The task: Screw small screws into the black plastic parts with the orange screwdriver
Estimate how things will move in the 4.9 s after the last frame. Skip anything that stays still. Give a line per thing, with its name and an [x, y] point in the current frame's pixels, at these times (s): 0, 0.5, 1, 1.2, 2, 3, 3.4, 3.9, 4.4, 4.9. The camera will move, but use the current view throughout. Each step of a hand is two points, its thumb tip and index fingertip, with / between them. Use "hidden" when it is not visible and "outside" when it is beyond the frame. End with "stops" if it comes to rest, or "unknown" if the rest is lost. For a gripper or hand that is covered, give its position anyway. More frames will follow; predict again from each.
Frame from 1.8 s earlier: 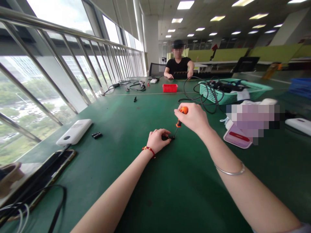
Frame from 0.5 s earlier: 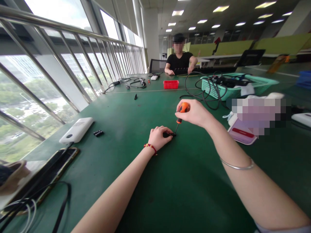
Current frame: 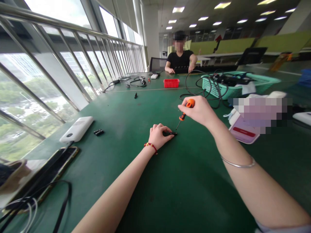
orange screwdriver: [185, 113] [179, 116] [179, 116] [179, 116] [178, 117] [177, 116] [175, 116] [175, 117] [173, 115] [175, 118]
right hand: [178, 107]/[183, 111] [174, 110]/[178, 114] [175, 109]/[179, 114] [175, 110]/[178, 114] [168, 111]/[177, 114] [172, 111]/[175, 110] [171, 111]/[174, 111] [171, 114]/[173, 110] [168, 113]/[172, 110] [166, 112]/[173, 115]

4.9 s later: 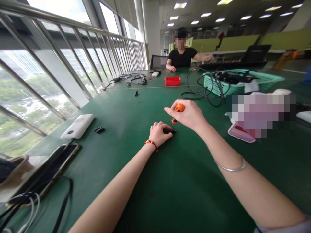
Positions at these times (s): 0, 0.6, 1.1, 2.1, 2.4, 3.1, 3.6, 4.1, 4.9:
orange screwdriver: [176, 116] [175, 115] [187, 106] [178, 124] [178, 125] [178, 126] [177, 125] [180, 124] [190, 121]
small black plastic part: [169, 131] [169, 131] [169, 132] [172, 130] [171, 131] [172, 130] [172, 130] [173, 130] [142, 135]
left hand: [171, 133]/[171, 132] [171, 134]/[171, 132] [170, 134]/[171, 131] [172, 131]/[173, 130] [172, 130]/[173, 130] [173, 131]/[173, 130] [173, 131]/[173, 130] [172, 131]/[172, 129] [143, 138]/[142, 138]
right hand: [167, 110]/[173, 113] [171, 112]/[173, 110] [180, 102]/[180, 109] [177, 132]/[175, 130] [177, 133]/[175, 130] [177, 133]/[175, 131] [177, 132]/[174, 130] [177, 132]/[176, 129] [188, 126]/[185, 126]

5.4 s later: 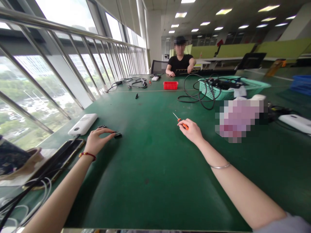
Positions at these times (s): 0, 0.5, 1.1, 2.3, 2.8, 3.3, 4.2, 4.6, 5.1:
orange screwdriver: [182, 122] [181, 122] [181, 122] [187, 124] [188, 125] [186, 125] [187, 128] [186, 129] [189, 130]
small black plastic part: [117, 135] [117, 134] [117, 135] [165, 132] stops
left hand: [116, 133]/[114, 133] [119, 135]/[117, 134] [117, 136]/[115, 133] [168, 133]/[168, 133] stops
right hand: [180, 126]/[178, 126] [180, 126]/[178, 127] [180, 126]/[178, 127] [183, 121]/[187, 125] [184, 121]/[188, 125] [183, 122]/[187, 126] [183, 122]/[187, 127] [182, 125]/[186, 121] [189, 123]/[188, 130]

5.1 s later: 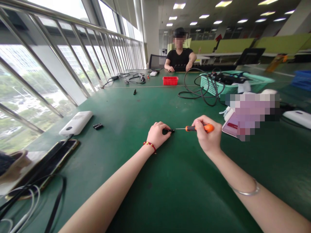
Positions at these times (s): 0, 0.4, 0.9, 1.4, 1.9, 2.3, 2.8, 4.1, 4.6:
right hand: [196, 120]/[194, 128] [196, 119]/[194, 128] [196, 118]/[194, 127] [195, 118]/[194, 127] [196, 118]/[195, 127] [196, 119]/[194, 128] [193, 119]/[196, 119] [187, 121]/[194, 119] [187, 123]/[194, 116]

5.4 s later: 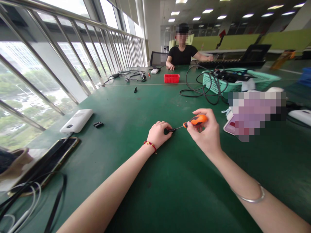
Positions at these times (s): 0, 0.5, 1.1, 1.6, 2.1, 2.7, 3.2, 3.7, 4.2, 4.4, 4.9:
orange screwdriver: [191, 123] [191, 122] [192, 129] [193, 129] [192, 130] [192, 128] [191, 130] [188, 131] stops
right hand: [187, 124]/[194, 116] [187, 124]/[194, 114] [186, 123]/[193, 116] [186, 123]/[192, 118] [185, 124]/[192, 116] [186, 122]/[189, 122] [187, 124]/[190, 130] [183, 126]/[186, 131] [182, 127]/[187, 122] [181, 127]/[185, 123] [183, 128]/[186, 128]

